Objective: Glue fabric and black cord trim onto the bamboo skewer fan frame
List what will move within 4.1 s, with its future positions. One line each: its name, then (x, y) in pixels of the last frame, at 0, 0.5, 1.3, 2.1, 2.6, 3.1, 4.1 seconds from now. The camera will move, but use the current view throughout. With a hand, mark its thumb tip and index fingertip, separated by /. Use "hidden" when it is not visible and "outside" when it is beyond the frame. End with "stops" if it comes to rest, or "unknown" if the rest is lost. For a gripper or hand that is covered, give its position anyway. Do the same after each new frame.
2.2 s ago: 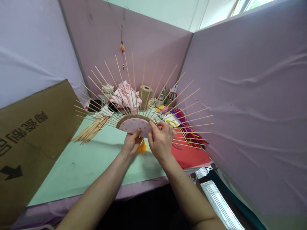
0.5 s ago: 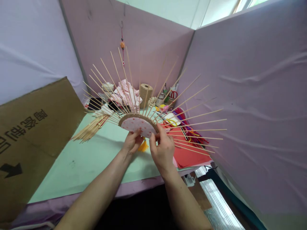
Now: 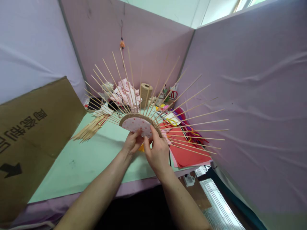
bamboo skewer fan with pink fabric and yellow tassel: (139, 124) (131, 120) (129, 118) (130, 120) (135, 123) stops
pink hot glue gun: (166, 140) (166, 140) (175, 134) (168, 140) (164, 140) stops
left hand: (142, 129)/(140, 126) (131, 122)/(130, 119) (126, 119)/(126, 117) (129, 121)/(128, 117) (136, 126)/(136, 122) stops
right hand: (147, 137)/(150, 125) (153, 158)/(150, 159) (176, 134)/(172, 138) (165, 145)/(160, 144) (160, 147)/(156, 140) (160, 147)/(157, 143) (161, 147)/(159, 140)

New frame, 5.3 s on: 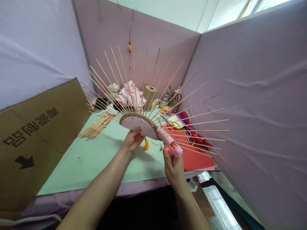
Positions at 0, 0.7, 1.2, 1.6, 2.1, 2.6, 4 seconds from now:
left hand: (140, 126)/(139, 121) (136, 123)/(132, 119) (138, 124)/(134, 120) (144, 127)/(139, 122) (146, 127)/(143, 124) (147, 129)/(143, 125) (149, 130)/(146, 126)
right hand: (163, 148)/(164, 137) (166, 149)/(166, 149) (164, 148)/(169, 145) (160, 141)/(161, 131) (155, 135)/(158, 124) (160, 133)/(161, 126) (159, 135)/(162, 125)

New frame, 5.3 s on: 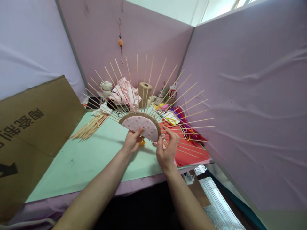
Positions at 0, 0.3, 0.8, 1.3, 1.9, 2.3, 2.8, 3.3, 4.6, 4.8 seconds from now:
bamboo skewer fan with pink fabric and yellow tassel: (141, 125) (141, 124) (142, 125) (141, 124) (140, 124) (141, 125) (141, 125) (140, 124) (134, 120) (135, 121)
left hand: (144, 127)/(140, 124) (144, 127)/(140, 125) (145, 128)/(141, 125) (144, 128)/(142, 124) (144, 127)/(140, 124) (146, 128)/(141, 124) (146, 128)/(142, 124) (143, 127)/(139, 124) (139, 125)/(134, 121) (140, 126)/(136, 121)
right hand: (161, 137)/(165, 128) (158, 137)/(160, 130) (161, 138)/(163, 131) (157, 135)/(158, 128) (162, 130)/(164, 129) (162, 128)/(162, 128) (163, 129)/(163, 128) (166, 136)/(168, 130) (156, 125)/(154, 123) (157, 125)/(156, 124)

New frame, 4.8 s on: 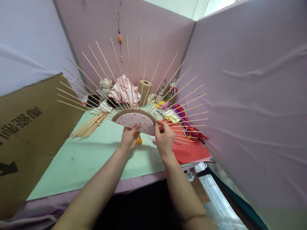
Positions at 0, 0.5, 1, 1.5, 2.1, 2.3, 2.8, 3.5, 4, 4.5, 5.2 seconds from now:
bamboo skewer fan with pink fabric and yellow tassel: (135, 119) (135, 120) (131, 117) (128, 116) (132, 118) (133, 119) (133, 119) (134, 119) (133, 119) (130, 117) (130, 117)
pink hot glue gun: (155, 141) (155, 141) (155, 141) (162, 141) (168, 140) (168, 140) (168, 140) (168, 140) (168, 140) (161, 143) (171, 150)
left hand: (140, 124)/(136, 120) (141, 124)/(136, 120) (133, 121)/(129, 115) (127, 119)/(125, 115) (131, 122)/(131, 118) (132, 122)/(132, 118) (133, 122)/(132, 116) (133, 122)/(132, 116) (134, 121)/(132, 116) (133, 121)/(128, 116) (132, 120)/(127, 116)
right hand: (157, 123)/(156, 123) (154, 125)/(154, 125) (161, 142)/(164, 142) (161, 143)/(162, 145) (169, 146)/(158, 143) (168, 147)/(158, 143) (169, 147)/(160, 145) (169, 147)/(160, 144) (169, 147)/(161, 144) (161, 149)/(158, 148) (157, 138)/(158, 129)

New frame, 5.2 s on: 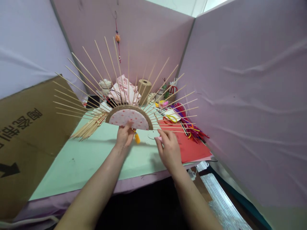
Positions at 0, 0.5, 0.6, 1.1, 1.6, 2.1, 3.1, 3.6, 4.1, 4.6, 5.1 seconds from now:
left hand: (132, 120)/(127, 116) (134, 120)/(130, 116) (134, 120)/(130, 116) (134, 121)/(129, 117) (134, 120)/(130, 117) (136, 121)/(132, 119) (136, 121)/(133, 119) (136, 121)/(132, 119) (136, 121)/(132, 119) (132, 120)/(128, 119) (128, 118)/(127, 118)
right hand: (157, 138)/(157, 129) (146, 130)/(148, 117) (146, 129)/(149, 117) (147, 127)/(152, 116) (149, 130)/(151, 116) (153, 128)/(155, 118) (151, 131)/(152, 119) (148, 128)/(150, 117) (151, 128)/(152, 119) (158, 143)/(157, 140) (161, 142)/(164, 138)

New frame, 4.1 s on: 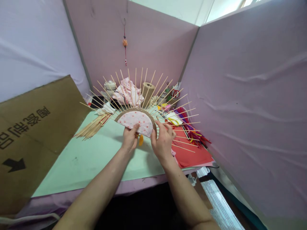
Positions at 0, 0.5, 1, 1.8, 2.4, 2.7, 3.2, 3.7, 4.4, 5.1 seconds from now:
bamboo skewer fan with pink fabric and yellow tassel: (136, 119) (134, 119) (134, 118) (131, 117) (136, 124) (147, 135) (141, 131) (138, 132) (134, 135) (139, 135)
pink hot glue gun: (173, 153) (173, 153) (165, 141) (171, 136) (174, 138) (175, 137) (173, 138) (180, 140) stops
left hand: (140, 122)/(135, 120) (136, 121)/(132, 119) (132, 119)/(130, 119) (128, 117)/(126, 116) (135, 129)/(130, 124) (147, 140)/(142, 135) (142, 134)/(139, 132) (141, 136)/(136, 135) (137, 143)/(137, 142) (142, 142)/(136, 130)
right hand: (154, 129)/(155, 121) (160, 145)/(159, 142) (163, 144)/(166, 140) (170, 140)/(175, 137) (172, 140)/(176, 137) (169, 150)/(174, 141) (170, 149)/(174, 139) (185, 148)/(186, 142) (142, 134)/(139, 128) (147, 128)/(141, 123)

